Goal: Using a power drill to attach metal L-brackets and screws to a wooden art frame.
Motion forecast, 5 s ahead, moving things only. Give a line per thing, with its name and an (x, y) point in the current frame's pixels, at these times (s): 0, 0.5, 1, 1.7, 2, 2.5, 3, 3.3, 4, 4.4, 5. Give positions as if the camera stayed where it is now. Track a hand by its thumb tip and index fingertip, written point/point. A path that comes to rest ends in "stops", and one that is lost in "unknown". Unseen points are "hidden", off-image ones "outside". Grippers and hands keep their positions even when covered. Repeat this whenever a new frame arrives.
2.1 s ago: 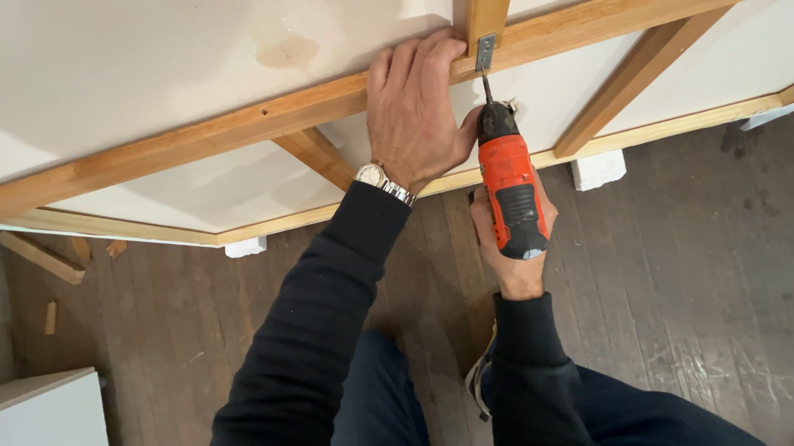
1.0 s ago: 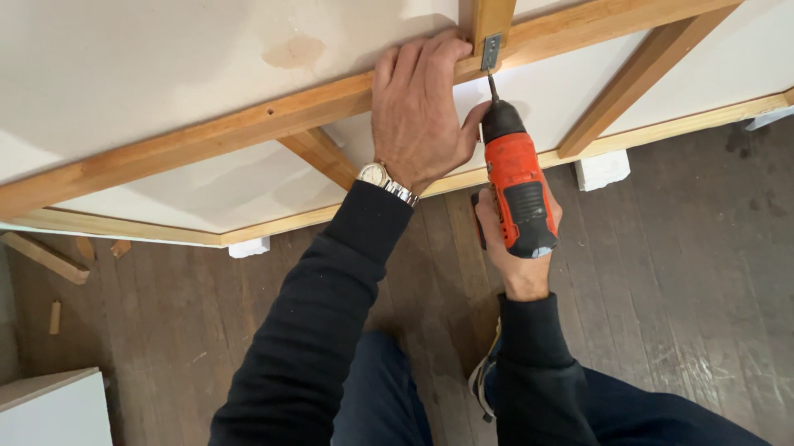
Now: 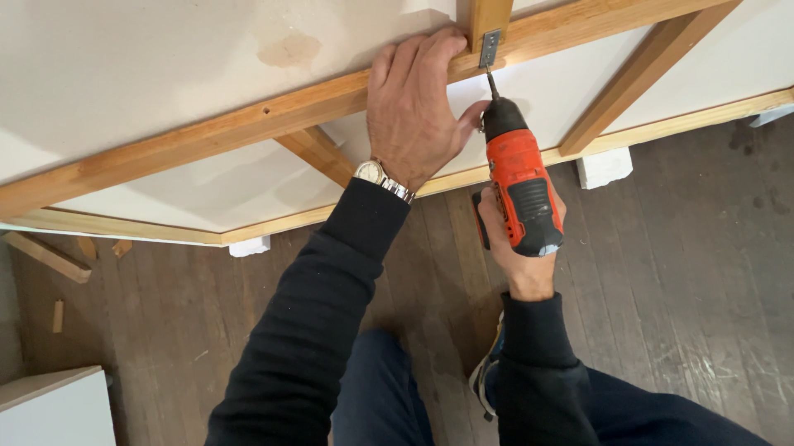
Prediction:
orange and black cordless drill: (520, 177) (522, 178) (522, 177) (530, 171) (528, 170) (532, 206) (531, 206) (527, 204) (522, 206) (510, 244) (460, 340)
left hand: (486, 101)/(457, 37) (488, 103)/(459, 41) (488, 103)/(460, 45) (485, 105)/(464, 48) (487, 105)/(468, 46) (488, 64)/(497, 23) (496, 71)/(463, 22) (449, 65)/(501, 25) (480, 58)/(487, 19) (458, 171)/(457, 139) (400, 290)/(406, 276)
right hand: (487, 189)/(497, 180) (487, 190)/(497, 181) (487, 189)/(499, 180) (494, 187)/(502, 175) (495, 186)/(503, 171) (499, 215)/(514, 208) (495, 216)/(506, 210) (493, 217)/(503, 211) (490, 218)/(500, 214) (483, 248)/(495, 225) (478, 344)/(466, 301)

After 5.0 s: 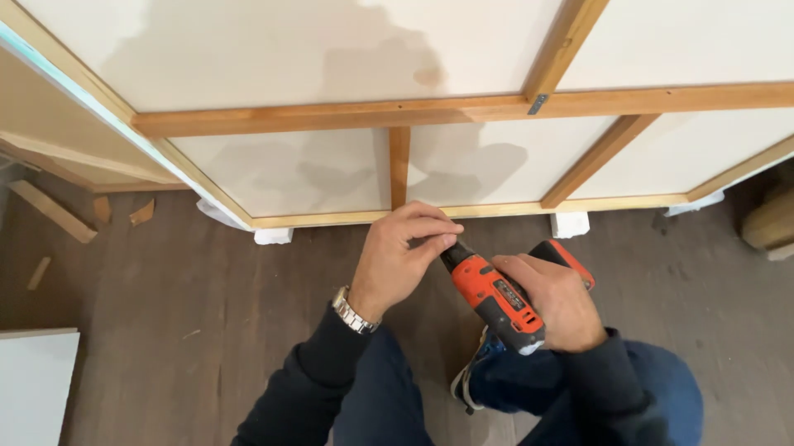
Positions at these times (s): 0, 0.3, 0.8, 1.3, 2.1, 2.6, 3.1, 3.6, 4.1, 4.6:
orange and black cordless drill: (488, 292) (489, 302) (493, 305) (534, 310) (533, 308) (580, 216) (539, 178) (536, 177) (535, 175) (529, 177)
small brass screw: hidden hidden hidden hidden hidden (550, 115) (517, 94) (515, 93) (513, 93) (507, 93)
left hand: (452, 240)/(458, 228) (443, 249)/(447, 237) (436, 252)/(440, 242) (428, 221)/(443, 220) (451, 219)/(465, 223) (528, 130)/(512, 94) (539, 107)/(492, 62) (526, 96)/(496, 70) (515, 93)/(494, 70) (517, 89)/(494, 68)
right hand: (501, 296)/(494, 260) (496, 307)/(490, 270) (496, 312)/(492, 272) (499, 315)/(506, 298) (526, 302)/(518, 282) (538, 228)/(546, 209) (510, 188)/(519, 182) (509, 188)/(521, 171) (511, 185)/(525, 164) (507, 187)/(521, 172)

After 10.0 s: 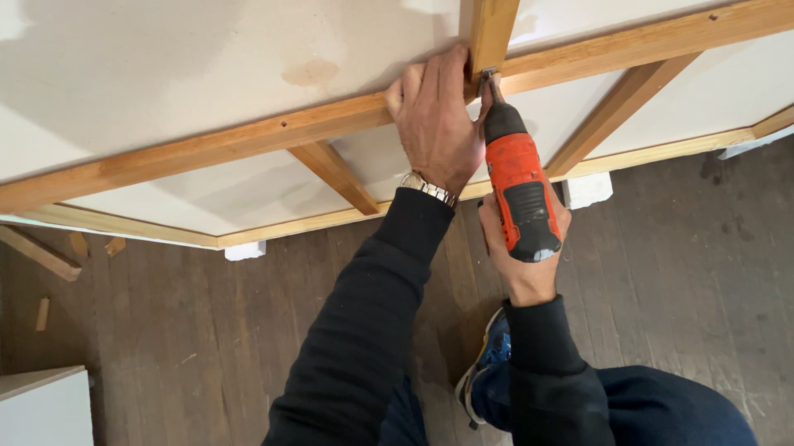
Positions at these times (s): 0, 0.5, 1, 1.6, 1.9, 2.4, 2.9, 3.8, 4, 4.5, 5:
orange and black cordless drill: (519, 181) (522, 176) (534, 203) (674, 324) (586, 337) (564, 338) (550, 339) (545, 348) (543, 346) (596, 310) (553, 224)
small brass screw: hidden hidden hidden hidden hidden hidden hidden (428, 266) (422, 277) (487, 201) (525, 123)
left hand: (491, 77)/(463, 46) (492, 77)/(467, 47) (500, 82)/(474, 48) (498, 267)/(510, 249) (501, 296)/(512, 274) (468, 266)/(482, 268) (452, 278)/(445, 278) (418, 265)/(428, 261) (413, 278)/(423, 270) (453, 216)/(456, 185) (534, 127)/(498, 69)
right hand: (488, 199)/(500, 184) (491, 195)/(502, 182) (499, 216)/(515, 202) (600, 352)/(592, 308) (535, 368)/(523, 332) (513, 372)/(503, 335) (500, 374)/(494, 337) (497, 385)/(490, 349) (504, 381)/(495, 346) (532, 340)/(529, 305) (506, 239)/(514, 219)

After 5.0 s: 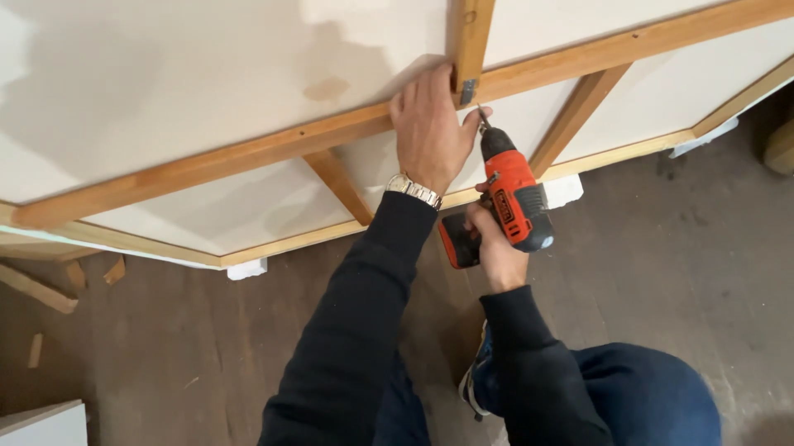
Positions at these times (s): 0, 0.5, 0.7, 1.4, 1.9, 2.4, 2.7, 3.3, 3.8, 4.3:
orange and black cordless drill: (512, 190) (500, 172) (500, 171) stops
small brass screw: (479, 108) (466, 86) stops
left hand: (486, 110)/(452, 64) (470, 91)/(444, 59) (470, 87)/(444, 58) (471, 87)/(443, 60) (469, 86)/(440, 59) (465, 85)/(439, 57) stops
right hand: (475, 208)/(480, 190) (469, 190)/(476, 172) (470, 190)/(478, 172) (469, 187)/(476, 171) (469, 186)/(476, 169) (470, 186)/(477, 169) (470, 185)/(476, 168) (470, 184)/(479, 165) (470, 184)/(476, 169) (470, 184)/(475, 171)

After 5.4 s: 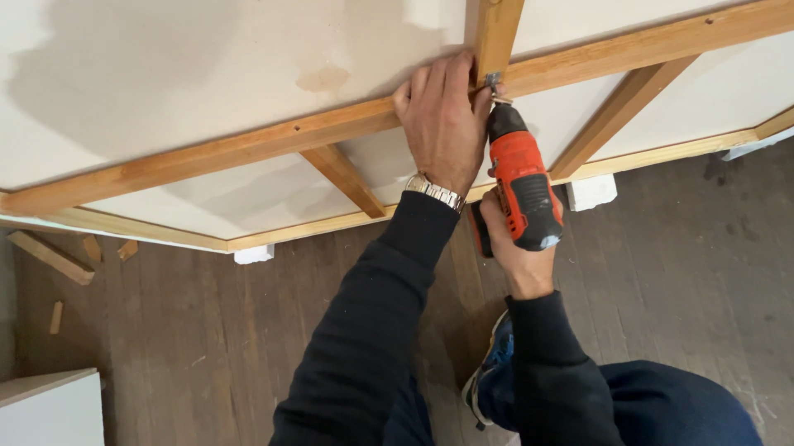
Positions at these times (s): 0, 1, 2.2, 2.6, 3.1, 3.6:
orange and black cordless drill: (521, 176) (493, 347) (526, 400) (483, 402) (485, 395) (484, 392)
left hand: (491, 90)/(471, 54) (500, 89)/(481, 57) (374, 362)/(361, 351) (352, 273)/(340, 259) (364, 166)/(356, 151) (371, 202)/(366, 181)
right hand: (491, 195)/(498, 174) (502, 366)/(508, 329) (529, 407)/(523, 364) (493, 408)/(490, 362) (503, 404)/(494, 353) (501, 400)/(492, 353)

